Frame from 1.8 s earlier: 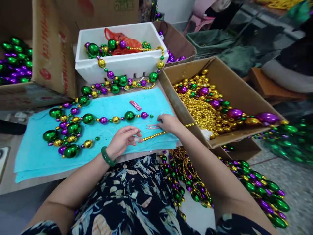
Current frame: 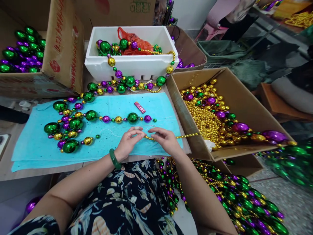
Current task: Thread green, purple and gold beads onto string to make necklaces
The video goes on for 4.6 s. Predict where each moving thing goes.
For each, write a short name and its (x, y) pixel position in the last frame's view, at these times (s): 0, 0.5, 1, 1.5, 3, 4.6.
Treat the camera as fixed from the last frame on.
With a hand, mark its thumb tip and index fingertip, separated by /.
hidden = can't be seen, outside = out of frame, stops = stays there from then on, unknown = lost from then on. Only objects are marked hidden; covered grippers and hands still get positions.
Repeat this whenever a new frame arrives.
pink thread snips: (153, 134) (160, 131) (169, 134) (160, 129) hidden hidden
strand of small gold beads: (151, 138) (183, 136) (186, 135) (185, 135) (186, 134) (184, 132)
left hand: (144, 134)/(146, 136) (157, 127)/(159, 129) (163, 124)/(162, 125) (150, 121)/(149, 123) (153, 131)/(152, 134) (154, 124)/(154, 128)
right hand: (151, 134)/(149, 131) (159, 136)/(160, 138) (170, 139)/(170, 141) (156, 133)/(156, 136) (153, 128)/(154, 130) (155, 127)/(154, 130)

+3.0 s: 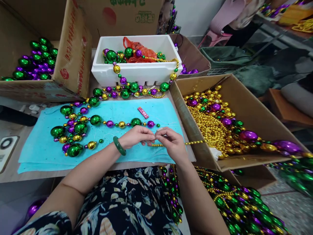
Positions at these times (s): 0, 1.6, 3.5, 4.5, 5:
strand of small gold beads: (191, 143) (188, 140) (139, 150) (117, 165) (119, 164)
left hand: (157, 138)/(155, 141) (158, 131)/(158, 135) (74, 134)/(72, 134) (82, 168)/(82, 170) (83, 168)/(82, 169)

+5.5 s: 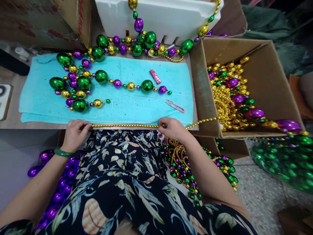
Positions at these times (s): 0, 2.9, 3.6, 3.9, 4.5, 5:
pink thread snips: (176, 106) (176, 106) (172, 106) (202, 85) (172, 112) (175, 110)
strand of small gold beads: (125, 125) (143, 105) (120, 102) (123, 101) (126, 98) (129, 100)
length of thin thread: hidden (257, 82) (237, 91) (230, 94) (215, 101) (213, 102)
left hand: (91, 125)/(91, 127) (154, 98)/(154, 102) (160, 112)/(159, 114) (167, 103)/(164, 107) (172, 99)/(170, 103) (165, 106)/(163, 111)
right hand: (161, 127)/(159, 128) (287, 68)/(300, 78) (177, 106)/(182, 106) (203, 84)/(203, 85) (181, 103)/(169, 109) (173, 105)/(170, 106)

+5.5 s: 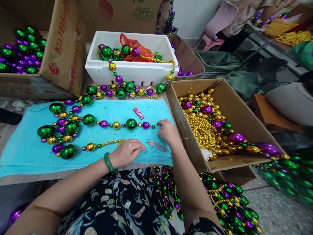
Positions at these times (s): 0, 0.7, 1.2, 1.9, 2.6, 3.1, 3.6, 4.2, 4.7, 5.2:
pink thread snips: (157, 146) (157, 146) (157, 146) (157, 146) (157, 146) (157, 146) (157, 146) (154, 142) (158, 141) (141, 131)
strand of small gold beads: (112, 142) (114, 145) (112, 151) (104, 152) (114, 135) (122, 123) (118, 139) (118, 139) (119, 140) (122, 141)
left hand: (144, 148)/(148, 151) (160, 146)/(166, 147) (137, 124)/(138, 130) (124, 103)/(130, 105) (124, 115)/(128, 110) (127, 108)/(125, 110) (135, 113)/(135, 113) (125, 105)/(125, 107) (128, 106)/(127, 107) (130, 114)/(127, 116)
right hand: (160, 127)/(156, 125) (156, 121)/(159, 121) (148, 97)/(151, 96) unknown

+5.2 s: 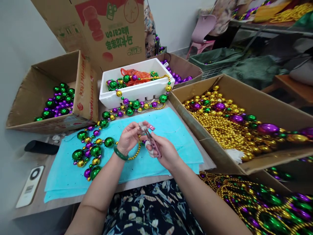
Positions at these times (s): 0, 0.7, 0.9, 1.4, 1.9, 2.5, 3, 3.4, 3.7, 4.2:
pink thread snips: (152, 141) (150, 140) (149, 140) (151, 136) (164, 147) stops
green, purple and gold large-bead necklace: (96, 151) (96, 151) (95, 151) (95, 151) (96, 151) (95, 152) (86, 149) (95, 151) stops
strand of small gold beads: (137, 152) (137, 152) (136, 152) (136, 152) (135, 154) (134, 159) (129, 157) (124, 153) (115, 153) (108, 168)
length of thin thread: hidden hidden hidden hidden hidden (168, 134) (178, 114) (86, 71) hidden hidden
left hand: (139, 128)/(137, 130) (138, 129)/(136, 132) (138, 129)/(136, 133) (138, 130)/(137, 132) (134, 128)/(133, 130) (131, 129)/(131, 131) (107, 129)/(107, 131) (129, 138)/(130, 141) (115, 130)/(117, 133) (109, 129)/(110, 131)
right hand: (150, 131)/(142, 139) (147, 129)/(142, 138) (146, 129)/(141, 138) (148, 126)/(146, 136) (158, 132)/(158, 126) (170, 135)/(167, 133) (179, 113)/(178, 115) (98, 68)/(100, 72) (123, 113)/(122, 113) (109, 140)/(111, 134)

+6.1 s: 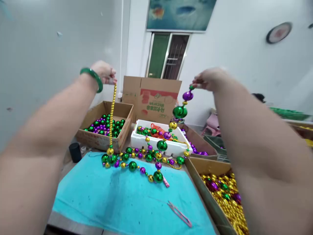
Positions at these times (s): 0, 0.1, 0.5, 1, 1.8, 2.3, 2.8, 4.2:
green, purple and gold large-bead necklace: (143, 170) (142, 169) (137, 167) (130, 165) (140, 164) stops
strand of small gold beads: hidden hidden hidden (105, 180) (108, 214) (107, 212) (108, 211) (111, 211)

